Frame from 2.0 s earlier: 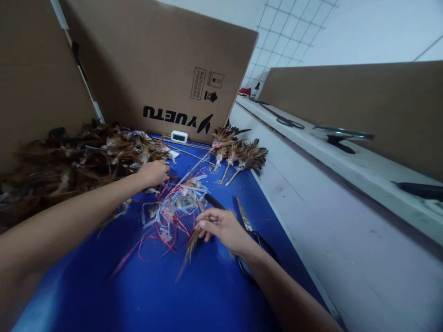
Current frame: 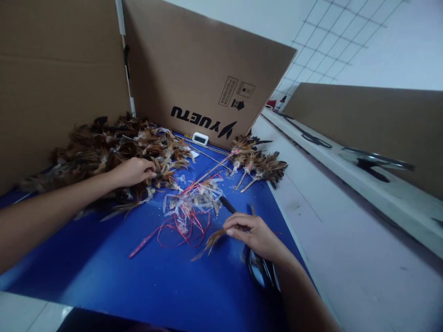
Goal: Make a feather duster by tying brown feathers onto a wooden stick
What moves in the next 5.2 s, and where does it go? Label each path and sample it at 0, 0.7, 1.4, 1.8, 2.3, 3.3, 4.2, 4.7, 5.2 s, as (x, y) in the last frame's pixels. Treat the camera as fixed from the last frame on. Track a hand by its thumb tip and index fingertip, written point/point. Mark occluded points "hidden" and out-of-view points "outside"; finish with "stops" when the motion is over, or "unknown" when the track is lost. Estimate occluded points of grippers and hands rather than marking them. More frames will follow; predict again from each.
tangle of pink and white string scraps: (190, 207) (190, 207) (190, 207) (190, 207) (190, 207) (190, 207) (194, 208) (209, 205) (215, 200)
long brown feather: (214, 239) (218, 195) (165, 177) (148, 158) (135, 148) (141, 157) (120, 152) hidden hidden
brown feather: (156, 171) (148, 173) (160, 176) (148, 158) (135, 148) (141, 157) (120, 152) hidden hidden
brown feather: hidden hidden hidden (168, 175) (170, 170) (147, 161) (121, 153) hidden hidden
left hand: (155, 175)/(154, 175) (154, 166)/(151, 166) (163, 188)/(160, 184) (150, 174)/(144, 170) (137, 166)/(131, 162) (147, 177)/(146, 173) (126, 168)/(121, 165) (120, 168)/(108, 156) unknown
right hand: (227, 231)/(223, 232) (213, 208)/(217, 208) (161, 183)/(167, 185) (171, 175)/(171, 175) (174, 176)/(173, 176) (146, 167)/(150, 172) (170, 207)/(170, 200) (170, 237)/(168, 218) (198, 232)/(195, 221)

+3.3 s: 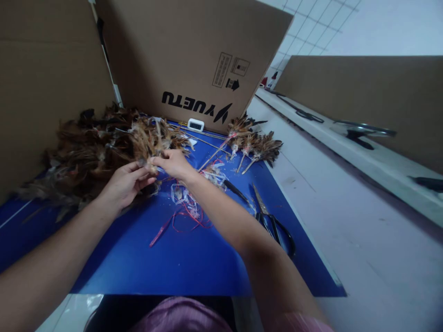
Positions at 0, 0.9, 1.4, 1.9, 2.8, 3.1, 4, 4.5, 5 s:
tangle of pink and white string scraps: (191, 199) (203, 195) (220, 190) (225, 185) (217, 187) stops
long brown feather: (144, 149) (119, 147) hidden hidden hidden hidden hidden hidden hidden
brown feather: (144, 149) (119, 147) hidden hidden hidden hidden hidden hidden hidden
brown feather: (150, 153) (121, 148) hidden hidden hidden hidden hidden hidden hidden
small brown feather with white down: hidden hidden hidden hidden (224, 161) (243, 170) (240, 189) (212, 185) (147, 144)
left hand: (153, 170)/(151, 166) (128, 163)/(123, 161) (122, 164)/(105, 153) unknown
right hand: (151, 159)/(155, 165) (179, 197)/(178, 190) (186, 223)/(180, 206) (212, 215)/(206, 205) (212, 246)/(208, 244) (247, 194)/(251, 181) (247, 190)/(243, 188) (258, 185)/(254, 184) (235, 187)/(230, 185)

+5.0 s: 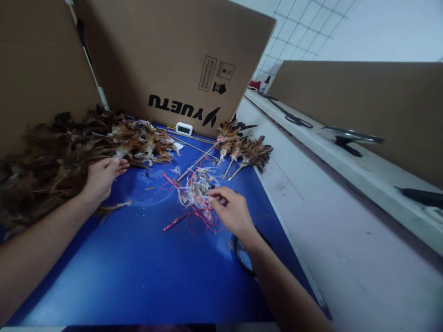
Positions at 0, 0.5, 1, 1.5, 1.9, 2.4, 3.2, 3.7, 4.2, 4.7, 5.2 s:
small brown feather with white down: (122, 150) (116, 152) (119, 153) (120, 153) (122, 153) (122, 153) (122, 154) (120, 152) (121, 154) (121, 153) (133, 158)
brown and cream feather tuft: hidden (153, 141) (159, 145) (115, 128) (115, 128) (115, 128) (115, 128) (115, 128) hidden hidden hidden
short brown feather tuft: hidden hidden hidden (167, 160) (167, 160) (167, 159) (174, 134) hidden hidden hidden hidden
curved dark brown feather: hidden hidden hidden hidden hidden hidden (158, 165) (161, 166) (175, 155) hidden hidden
left hand: (124, 161)/(127, 163) (118, 160)/(125, 164) (119, 161)/(126, 165) (120, 161)/(126, 165) (123, 161)/(128, 166) (123, 162)/(128, 166) (124, 161)/(129, 166) (122, 160)/(127, 165) (123, 161)/(128, 165) (121, 162)/(127, 165) (132, 164)/(141, 167)
right hand: (212, 196)/(207, 194) (165, 162)/(149, 145) (173, 144)/(166, 145) (163, 136)/(162, 132) (179, 165)/(178, 161) (174, 167)/(177, 164) (178, 146)/(179, 145) (172, 169)/(169, 167) (185, 162)/(187, 160) (180, 155)/(182, 153) (182, 154)/(181, 156)

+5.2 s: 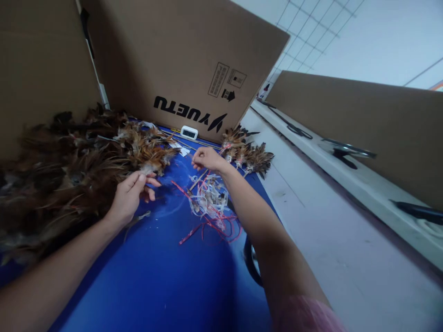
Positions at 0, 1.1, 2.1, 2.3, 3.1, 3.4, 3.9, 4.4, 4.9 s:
small brown feather with white down: (148, 168) (187, 207) (186, 207) (184, 205) (193, 219) (194, 221) (180, 203) (177, 197) (177, 197)
left hand: (148, 175)/(155, 177) (182, 211)/(181, 214) (185, 216)/(181, 221) (183, 213)/(180, 217) (189, 223)/(187, 232) (187, 224)/(185, 234) (182, 213)/(180, 218) (180, 209)/(176, 214) (179, 208)/(177, 212)
right hand: (194, 162)/(192, 163) (199, 217)/(192, 217) (197, 216)/(195, 210) (191, 217)/(193, 210) (189, 221)/(187, 223) (188, 222)/(186, 226) (210, 201)/(208, 195) (214, 189)/(214, 190) (223, 186)/(217, 185)

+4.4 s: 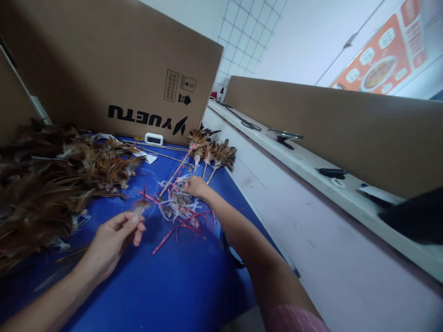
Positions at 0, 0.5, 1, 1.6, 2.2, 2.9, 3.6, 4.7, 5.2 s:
right hand: (185, 191)/(185, 191) (193, 185)/(188, 186) (183, 183)/(182, 187) (183, 200)/(183, 201) (187, 191)/(190, 190) (180, 202)/(179, 202) (186, 199)/(189, 198) (200, 193)/(201, 195) (205, 188)/(207, 181)

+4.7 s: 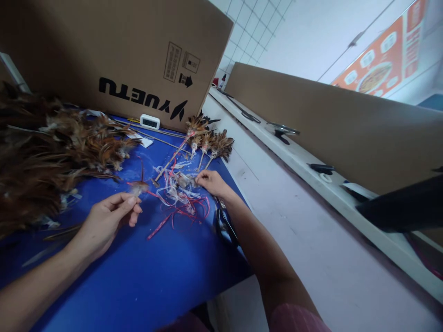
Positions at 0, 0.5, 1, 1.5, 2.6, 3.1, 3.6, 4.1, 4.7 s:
tangle of pink and white string scraps: (180, 191) (180, 191) (180, 192) (187, 184) (183, 183) stops
small brown feather with white down: (138, 187) (140, 188) (139, 189) (139, 188) (140, 189) (148, 196) (155, 210) (154, 209) (153, 203)
small downy feather: hidden hidden hidden hidden (179, 185) (165, 210) (159, 214) (156, 214) (153, 205)
left hand: (143, 201)/(141, 204) (143, 201)/(141, 204) (142, 201)/(140, 204) (142, 201)/(140, 205) (142, 201)/(140, 206) (147, 206)/(148, 209) (154, 216)/(152, 220) (153, 215)/(151, 217) (152, 212)/(147, 219)
right hand: (196, 181)/(197, 183) (204, 174)/(205, 168) (183, 203)/(185, 201) (199, 179)/(201, 181) (182, 191)/(185, 191) (170, 214)/(172, 214) (160, 222)/(166, 222) (160, 223)/(167, 224) (159, 208)/(164, 210)

